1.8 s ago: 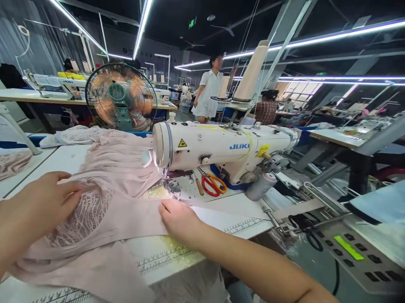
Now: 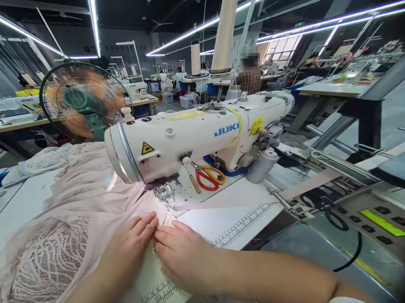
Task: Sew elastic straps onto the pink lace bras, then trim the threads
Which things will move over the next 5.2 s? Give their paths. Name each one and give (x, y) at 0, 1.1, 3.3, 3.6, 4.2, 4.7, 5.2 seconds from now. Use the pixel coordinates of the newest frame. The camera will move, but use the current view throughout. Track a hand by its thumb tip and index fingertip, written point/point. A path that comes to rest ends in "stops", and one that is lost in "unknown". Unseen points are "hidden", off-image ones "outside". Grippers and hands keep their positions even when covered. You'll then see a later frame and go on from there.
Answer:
pink lace bra: (66, 248) (62, 250) outside (62, 302) outside (50, 292) (65, 269)
left hand: (140, 235)/(158, 221) (133, 213)/(145, 201) (125, 217)/(129, 209) (138, 187)/(134, 197) (146, 237)/(159, 222) (153, 222)/(157, 208) (154, 214)/(156, 205)
right hand: (157, 265)/(153, 247) (161, 265)/(160, 254) (158, 286)/(158, 279) (164, 283)/(164, 279) (145, 288)/(141, 266) (165, 291)/(153, 259) (163, 278)/(156, 247)

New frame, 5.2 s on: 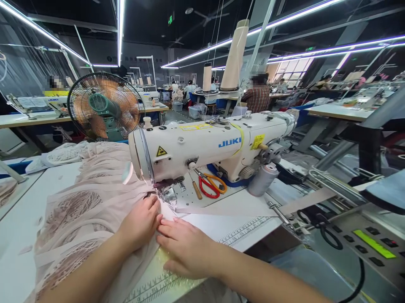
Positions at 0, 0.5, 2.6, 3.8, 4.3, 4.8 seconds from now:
pink lace bra: (95, 236) (95, 228) (84, 206) (87, 189) stops
pink lace bra: hidden hidden hidden hidden (77, 276) (75, 254)
left hand: (158, 213)/(160, 204) (155, 210)/(158, 201) (87, 243)/(92, 223) unknown
right hand: (162, 271)/(157, 242) (163, 258)/(160, 234) (209, 294)/(202, 274) unknown

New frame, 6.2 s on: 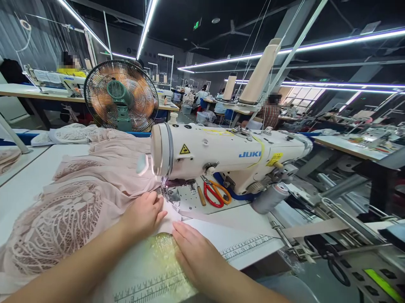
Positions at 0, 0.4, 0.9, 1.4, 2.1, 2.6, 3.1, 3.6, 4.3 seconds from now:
pink lace bra: (76, 223) (77, 220) (80, 219) (82, 213) (74, 228) (74, 262) (84, 277) (81, 238) (86, 237)
left hand: (163, 211)/(161, 204) (157, 211)/(156, 216) (143, 228)/(163, 217) (140, 213)/(158, 207) (128, 212)/(140, 202) (24, 297)/(62, 256) unknown
right hand: (178, 252)/(171, 233) (161, 250)/(160, 223) (163, 251)/(158, 230) (164, 251)/(158, 234) outside outside (215, 219)/(211, 233) (140, 248)/(150, 220) (140, 248)/(144, 215)

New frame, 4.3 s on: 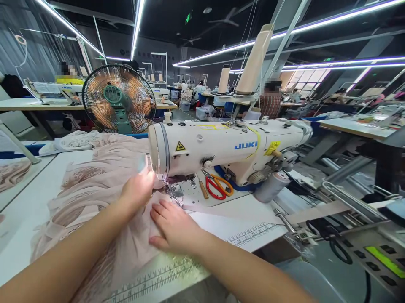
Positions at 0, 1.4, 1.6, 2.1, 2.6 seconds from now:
pink lace bra: (98, 236) (96, 230) (95, 228) (96, 223) (95, 220)
left hand: (151, 184)/(153, 182) (164, 208)/(166, 201) (164, 208)/(166, 202) (163, 203)/(165, 198) (159, 218)/(169, 212)
right hand: (148, 242)/(149, 212) (172, 245)/(170, 225) (173, 244)/(170, 225) (171, 246)/(170, 219) (172, 248)/(170, 221)

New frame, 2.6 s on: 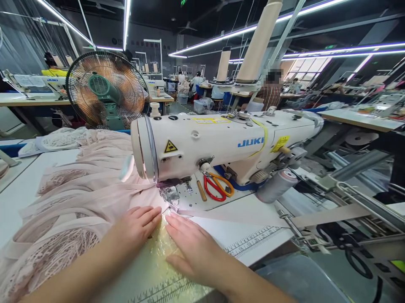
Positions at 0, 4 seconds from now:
pink lace bra: (73, 236) (79, 177)
left hand: (152, 227)/(163, 219) (86, 242)/(97, 217)
right hand: (166, 262)/(164, 230) (155, 216)/(154, 220)

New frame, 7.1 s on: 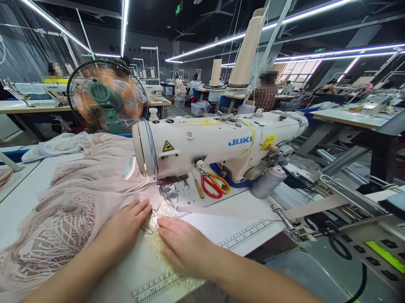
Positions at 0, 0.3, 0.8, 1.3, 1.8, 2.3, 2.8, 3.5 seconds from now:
pink lace bra: (73, 234) (76, 229) (67, 246) outside (78, 277) (88, 248) (85, 244) (86, 242)
left hand: (131, 221)/(150, 208) (133, 212)/(149, 200) (114, 231)/(130, 215) unknown
right hand: (162, 252)/(156, 232) (163, 249)/(157, 232) outside outside (187, 227)/(183, 231) (133, 273)/(138, 232) (144, 268)/(137, 233) (160, 258)/(156, 230)

